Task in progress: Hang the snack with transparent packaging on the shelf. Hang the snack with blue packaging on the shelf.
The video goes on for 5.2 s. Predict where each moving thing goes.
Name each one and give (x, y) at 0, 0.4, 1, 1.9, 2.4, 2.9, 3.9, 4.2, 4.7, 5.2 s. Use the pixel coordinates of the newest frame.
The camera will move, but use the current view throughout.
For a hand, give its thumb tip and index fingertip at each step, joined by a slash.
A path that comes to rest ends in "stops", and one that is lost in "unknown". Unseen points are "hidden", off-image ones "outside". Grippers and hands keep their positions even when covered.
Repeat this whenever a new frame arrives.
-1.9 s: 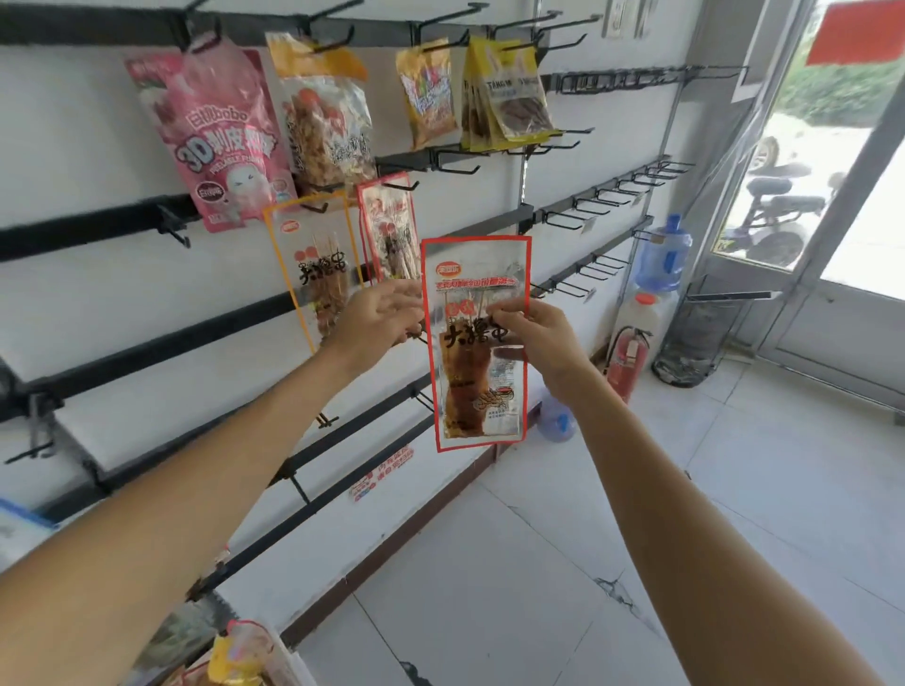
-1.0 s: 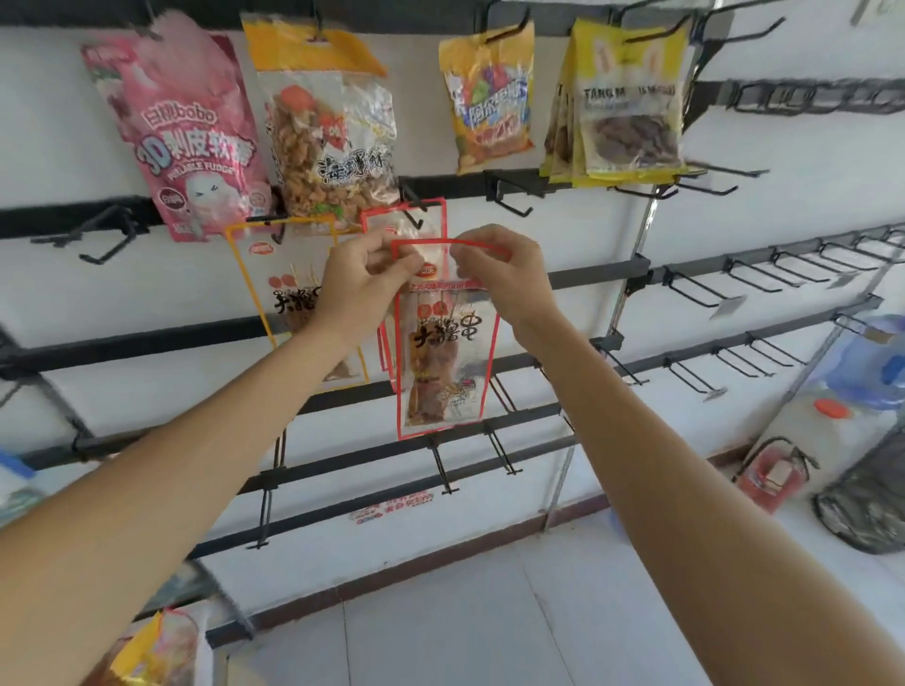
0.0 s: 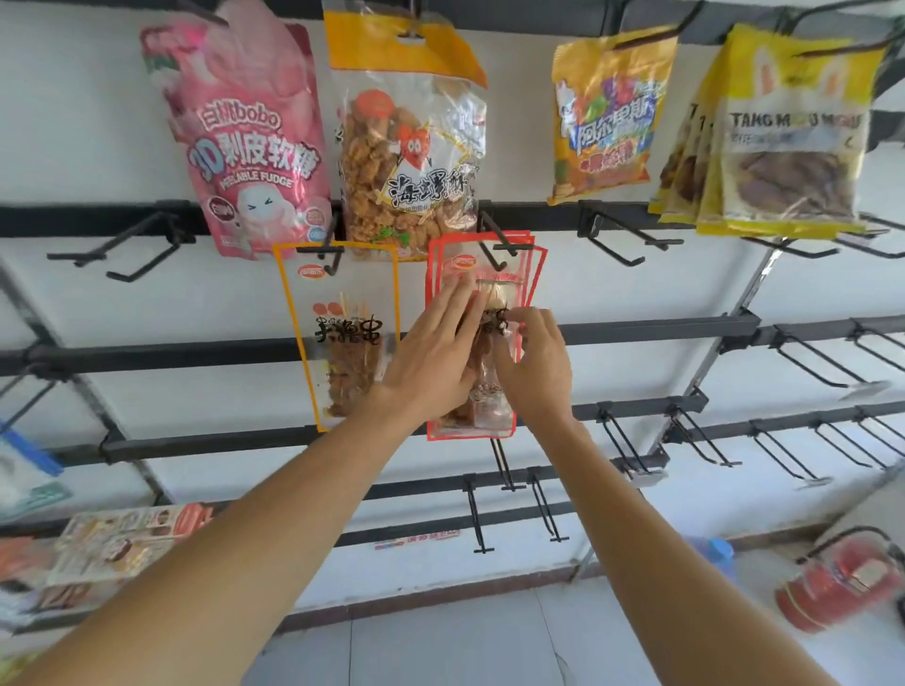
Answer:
left hand: (464, 363)/(476, 290) (430, 468)/(436, 452) outside/(107, 671) outside outside outside outside unknown
right hand: (505, 335)/(508, 321) (470, 459)/(464, 446) outside/(142, 646) outside outside outside outside unknown

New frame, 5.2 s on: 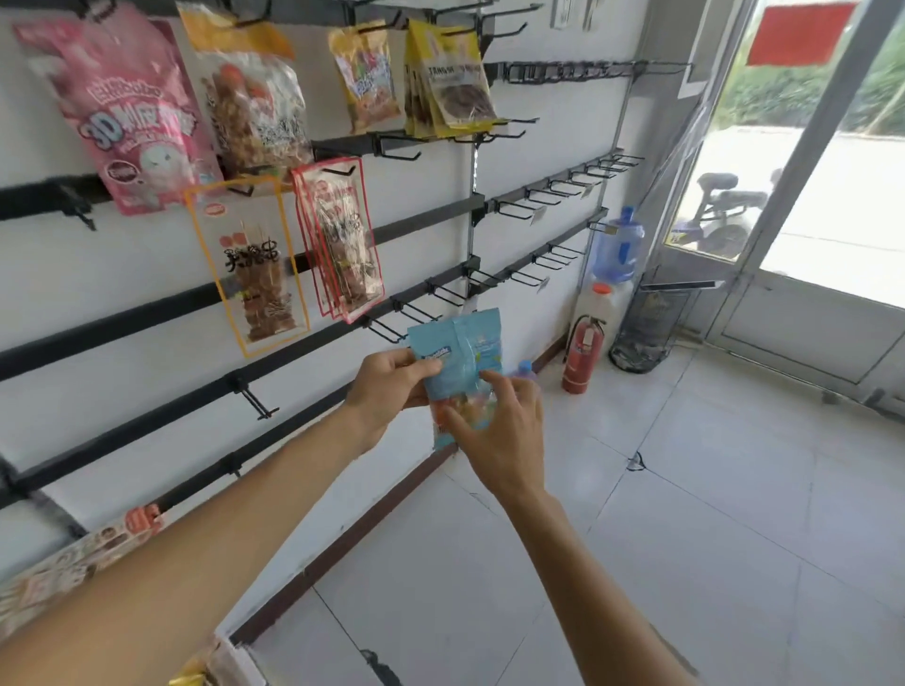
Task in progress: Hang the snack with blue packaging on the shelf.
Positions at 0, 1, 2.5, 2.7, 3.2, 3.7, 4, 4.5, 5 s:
blue candy bag: (460, 375) (497, 249) (531, 78) (521, 66) (519, 72) (489, 83) (496, 77) stops
left hand: (438, 366)/(443, 360) (482, 221)/(470, 223) (521, 86)/(517, 56) (512, 67)/(509, 30) (513, 52)/(508, 29) (482, 66)/(482, 40) (492, 82)/(492, 50) (496, 127)/(485, 95) (442, 266)/(398, 229)
right hand: (440, 406)/(483, 370) (513, 262)/(503, 253) (532, 44)/(527, 50) (524, 29)/(516, 36) (516, 37)/(511, 42) (492, 64)/(486, 64) (500, 89)/(490, 84) (509, 117)/(487, 99) (446, 237)/(395, 214)

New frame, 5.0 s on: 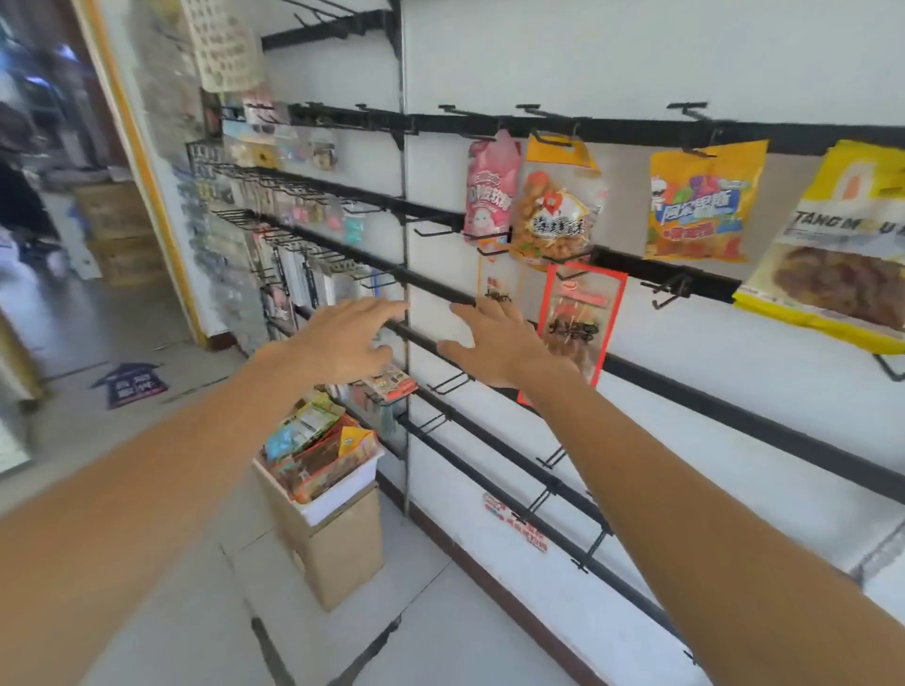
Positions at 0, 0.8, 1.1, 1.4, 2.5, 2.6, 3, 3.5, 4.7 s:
blue candy bag: (287, 438) (287, 438) (287, 438) (287, 438) (272, 423) (277, 409) (260, 351) (279, 304) (368, 415)
left hand: (389, 344)/(406, 301) (219, 399)/(236, 373) (225, 393)/(240, 380) (244, 400)/(258, 392) (254, 412)/(273, 408) (255, 407)/(277, 398) (264, 334)/(273, 338) (280, 288)/(288, 287) (355, 381)/(372, 384)
right hand: (440, 341)/(453, 303) (260, 404)/(273, 382) (258, 403)/(272, 394) (269, 403)/(280, 400) (282, 415)/(284, 417) (285, 402)/(285, 404) (269, 339)/(277, 341) (271, 308)/(284, 297) (353, 426)/(371, 425)

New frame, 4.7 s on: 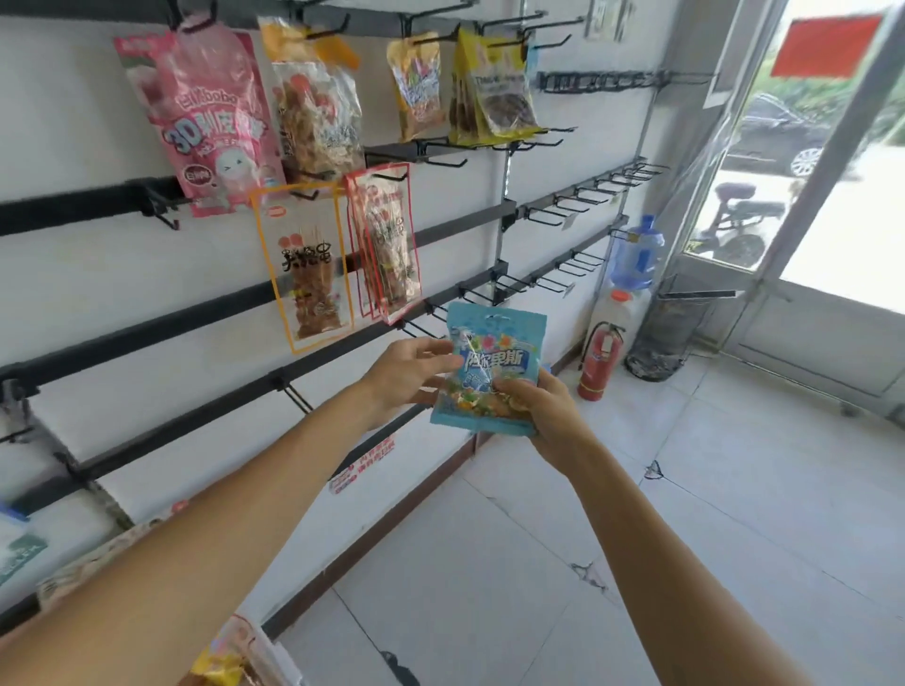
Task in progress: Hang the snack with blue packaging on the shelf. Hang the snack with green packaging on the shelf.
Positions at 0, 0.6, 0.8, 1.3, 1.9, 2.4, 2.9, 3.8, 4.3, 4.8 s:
blue candy bag: (489, 368) (588, 299) (581, 271) (583, 221) (582, 137) (574, 72) (549, 83) (587, 74) hidden hidden
left hand: (465, 358)/(461, 352) (575, 285)/(571, 289) (563, 256)/(561, 259) (572, 192)/(569, 194) (566, 129)/(563, 108) (558, 82)/(559, 47) (537, 87)/(531, 60) (530, 188)/(512, 157) (453, 455)/(384, 424) outside
right hand: (495, 387)/(494, 372) (611, 274)/(607, 276) (605, 247)/(602, 246) (602, 202)/(597, 200) (581, 110)/(582, 116) (573, 35)/(574, 44) (546, 57)/(552, 51) (546, 167)/(515, 149) (460, 402)/(398, 385) (281, 646)/(227, 639)

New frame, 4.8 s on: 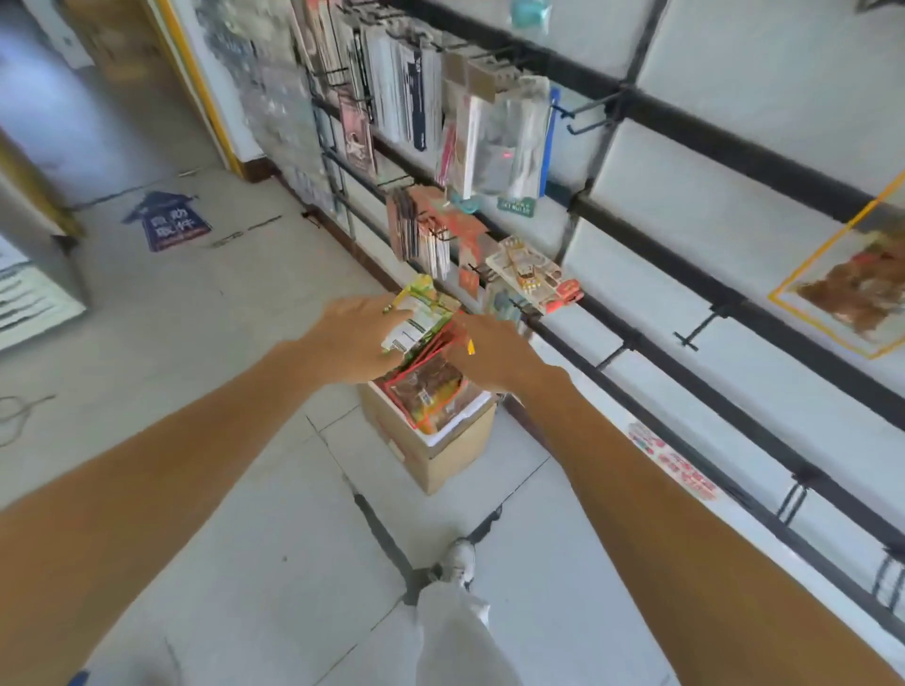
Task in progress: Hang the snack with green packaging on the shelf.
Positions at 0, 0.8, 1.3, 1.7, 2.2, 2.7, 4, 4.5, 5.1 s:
green gummy pouch: (414, 321) (410, 307) (413, 323) (410, 321) (407, 306) (444, 276) (615, 256) (739, 288) (806, 225)
left hand: (404, 347)/(411, 306) (372, 315)/(382, 303) (370, 319)/(383, 310) (371, 321)/(385, 315) (396, 286)/(406, 285) (429, 264)/(442, 262) (587, 83)/(663, 66) (854, 144)/(833, 152) outside
right hand: (440, 346)/(453, 317) (417, 322)/(431, 325) (415, 336)/(434, 343) (411, 331)/(416, 334) (407, 315)/(405, 306) (421, 288)/(428, 285) (682, 217)/(715, 200) (897, 249)/outside outside

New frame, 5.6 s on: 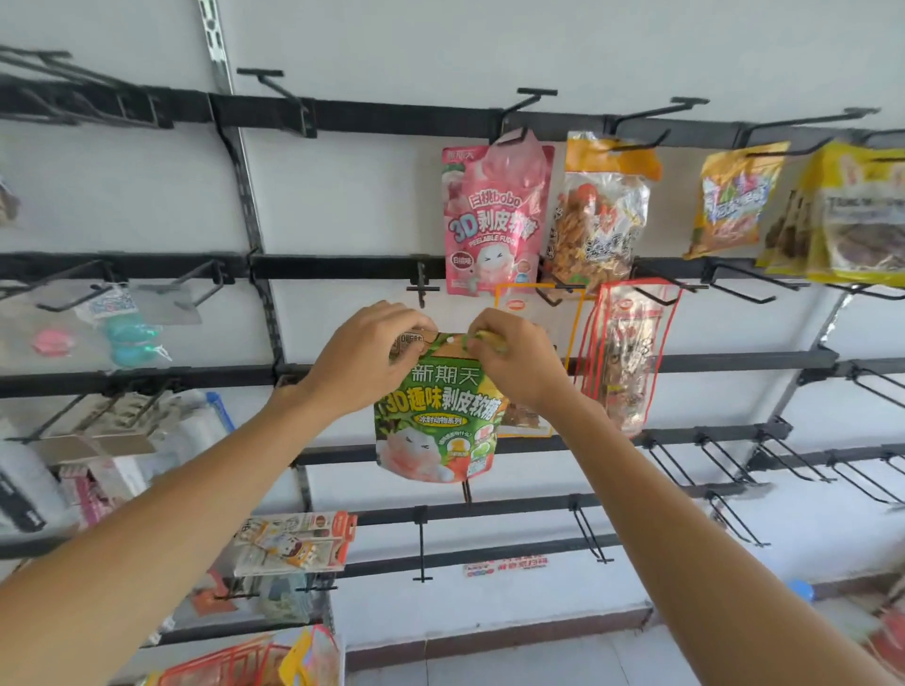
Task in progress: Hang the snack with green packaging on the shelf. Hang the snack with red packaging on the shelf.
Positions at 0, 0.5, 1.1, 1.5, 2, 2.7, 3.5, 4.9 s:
green gummy pouch: (440, 407) (412, 389) (412, 376) (424, 357) stops
red-bordered meat snack packet: (219, 669) (219, 669) (219, 669) (219, 669) (219, 669) (219, 669) outside (256, 646)
left hand: (419, 342)/(430, 332) (390, 303)/(396, 288) (391, 326)/(405, 296) (391, 358)/(416, 317) (370, 451)/(387, 405) outside/(163, 656) outside outside/(127, 669)
right hand: (473, 338)/(472, 342) (438, 302)/(438, 308) (437, 304)/(440, 306) (451, 348)/(455, 297) (399, 432)/(415, 404) outside/(226, 630) outside outside/(174, 685)

